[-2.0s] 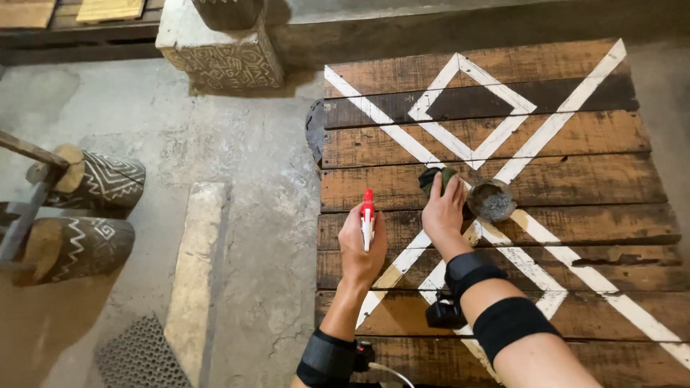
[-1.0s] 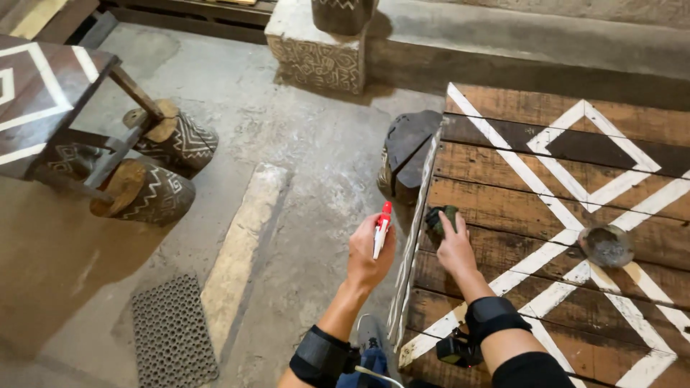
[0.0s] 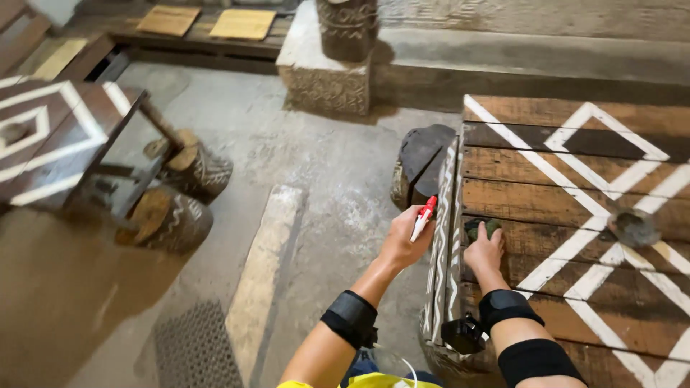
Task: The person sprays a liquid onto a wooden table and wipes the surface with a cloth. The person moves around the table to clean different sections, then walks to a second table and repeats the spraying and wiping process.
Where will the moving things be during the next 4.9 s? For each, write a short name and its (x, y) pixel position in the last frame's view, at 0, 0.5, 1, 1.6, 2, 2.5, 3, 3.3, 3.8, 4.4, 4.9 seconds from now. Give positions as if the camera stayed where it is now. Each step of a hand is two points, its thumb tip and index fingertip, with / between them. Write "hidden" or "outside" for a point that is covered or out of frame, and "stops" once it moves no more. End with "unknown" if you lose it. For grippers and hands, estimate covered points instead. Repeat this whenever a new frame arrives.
white spray bottle with red nozzle: (422, 223) (404, 211) (421, 180) (459, 141) (468, 139) (483, 146) (497, 144) (502, 147) (500, 158) (498, 94) (476, 96)
dark green cloth: (481, 228) (435, 210) (447, 177) (481, 140) (505, 137) (527, 145) (537, 145) (552, 147) (555, 145) (527, 108) (508, 114)
left hand: (432, 222)/(429, 207) (414, 211)/(411, 200) (430, 182)/(428, 171) (472, 139)/(465, 130) (488, 131)/(480, 124) (505, 137)/(495, 135) (520, 138)/(510, 136) (531, 146)/(507, 145) (532, 156)/(512, 152) (516, 89)/(507, 85) (494, 83)/(482, 82)
right hand: (474, 247)/(483, 220) (439, 230)/(443, 206) (451, 193)/(458, 172) (482, 155)/(491, 135) (503, 149)/(515, 134) (525, 155)/(536, 144) (534, 155)/(547, 144) (550, 156)/(563, 146) (553, 154)/(565, 143) (527, 119)/(536, 106) (503, 127)/(511, 106)

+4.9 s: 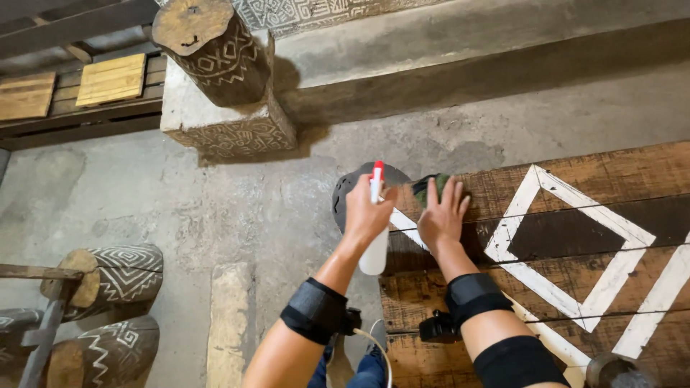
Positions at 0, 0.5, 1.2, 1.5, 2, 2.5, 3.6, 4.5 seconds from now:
white spray bottle with red nozzle: (375, 210) (350, 199) (430, 183) (425, 184) (375, 201) (356, 215) (422, 224) (368, 241)
dark green cloth: (433, 189) (377, 190) (481, 160) (507, 153) (451, 174) (380, 206) (516, 199) (393, 241)
left hand: (395, 187)/(379, 184) (361, 176)/(353, 172) (448, 161)/(436, 157) (442, 164)/(431, 161) (386, 178)/(378, 173) (367, 195)/(360, 191) (437, 206)/(427, 201) (379, 223)/(371, 217)
right hand: (431, 208)/(435, 177) (386, 211)/(370, 183) (484, 184)/(481, 148) (511, 180)/(511, 141) (447, 199)/(454, 164) (387, 228)/(372, 199) (501, 222)/(521, 189) (395, 267)/(383, 235)

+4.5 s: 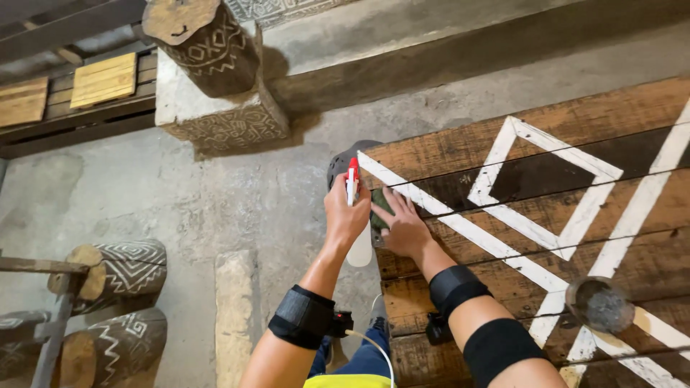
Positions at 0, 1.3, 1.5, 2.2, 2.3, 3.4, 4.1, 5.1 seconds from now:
white spray bottle with red nozzle: (354, 203) (372, 200) (353, 208) (320, 259) (319, 265) outside (363, 386) (370, 327)
dark green cloth: (381, 208) (481, 187) (447, 190) (378, 256) (379, 260) (413, 315) (408, 312) (394, 264)
left hand: (362, 184)/(355, 180) (381, 183)/(375, 175) (358, 194)/(353, 186) (323, 250)/(319, 238) (323, 258)/(318, 246) outside/(284, 386) (369, 384)/(365, 372) (378, 322)/(369, 306)
right hand: (384, 233)/(370, 203) (466, 202)/(478, 176) (435, 212)/(442, 182) (387, 277)/(374, 248) (388, 283)/(374, 254) (416, 342)/(415, 305) (421, 342)/(405, 301) (385, 288)/(382, 255)

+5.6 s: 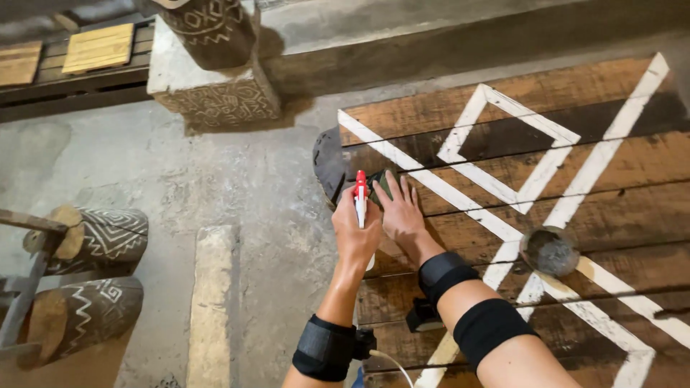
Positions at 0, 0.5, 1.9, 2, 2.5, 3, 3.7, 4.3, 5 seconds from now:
white spray bottle with red nozzle: (361, 208) (397, 205) (376, 268) (386, 274) (419, 297) (372, 306) (384, 332) (419, 345) (398, 329)
dark green cloth: (383, 186) (449, 163) (396, 232) (409, 227) (464, 218) (433, 237) (415, 261) (458, 240) (461, 245)
left hand: (369, 198)/(363, 187) (405, 195)/(398, 187) (380, 261)/(372, 250) (390, 264)/(382, 254) (426, 287)/(416, 279) (379, 296)/(370, 285) (392, 320)/(387, 310) (431, 331)/(422, 321) (405, 319)/(398, 308)
right hand: (377, 208)/(374, 181) (454, 195)/(445, 155) (416, 258)/(393, 229) (427, 252)/(406, 223) (471, 252)/(464, 214) (434, 267)/(426, 234) (434, 265)/(426, 246) (479, 236)/(464, 219) (461, 273)/(470, 233)

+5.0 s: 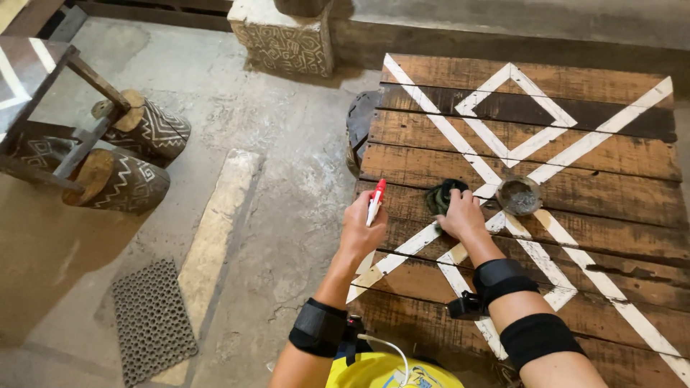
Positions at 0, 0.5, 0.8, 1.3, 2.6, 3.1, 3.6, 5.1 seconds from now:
white spray bottle with red nozzle: (373, 213) (369, 212) (368, 214) (350, 209) (380, 208) (391, 207) (337, 210) (391, 243)
dark green cloth: (445, 196) (445, 184) (441, 192) (433, 190) (443, 184) (464, 200) (410, 193) (453, 210)
left hand: (380, 207)/(378, 199) (378, 207)/(374, 199) (377, 207)/(373, 199) (358, 202)/(357, 195) (391, 203)/(388, 193) (402, 202)/(400, 194) (346, 204)/(345, 193) (400, 239)/(397, 226)
right hand: (438, 218)/(456, 188) (456, 180)/(462, 172) (430, 211)/(451, 183) (420, 205)/(429, 180) (436, 205)/(444, 187) (449, 223)/(463, 207) (394, 213)/(405, 193) (443, 230)/(453, 208)

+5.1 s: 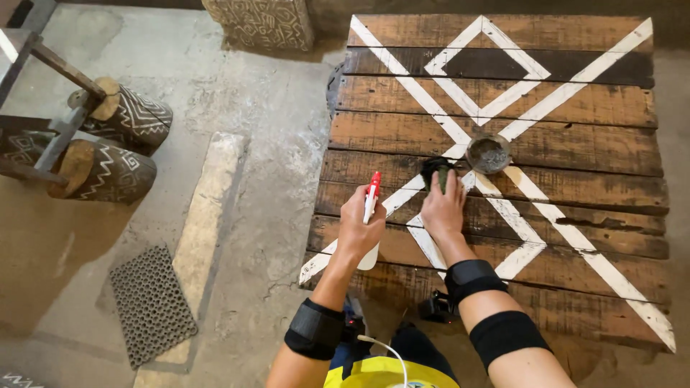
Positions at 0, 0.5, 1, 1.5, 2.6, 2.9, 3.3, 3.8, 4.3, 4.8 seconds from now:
white spray bottle with red nozzle: (371, 208) (326, 206) (280, 220) (320, 224) (297, 254) (268, 262) (277, 270) (338, 279) (340, 292) (267, 300)
dark green cloth: (438, 172) (420, 183) (331, 185) (363, 201) (400, 213) (347, 211) (319, 235) (420, 229) (451, 250) (353, 253)
left hand: (379, 203)/(376, 190) (334, 201)/(330, 191) (286, 216)/(285, 203) (329, 221)/(327, 210) (306, 249)/(304, 238) (274, 259)/(275, 247) (285, 265)/(284, 250) (349, 273)/(346, 261) (351, 282)/(350, 273) (274, 295)/(274, 281)
right hand: (429, 193)/(438, 170) (402, 204)/(415, 182) (327, 211)/(327, 187) (367, 226)/(365, 203) (386, 236)/(398, 216) (338, 235)/(344, 213) (319, 261)/(314, 239) (416, 257)/(420, 234) (441, 277)/(450, 255) (344, 282)/(350, 258)

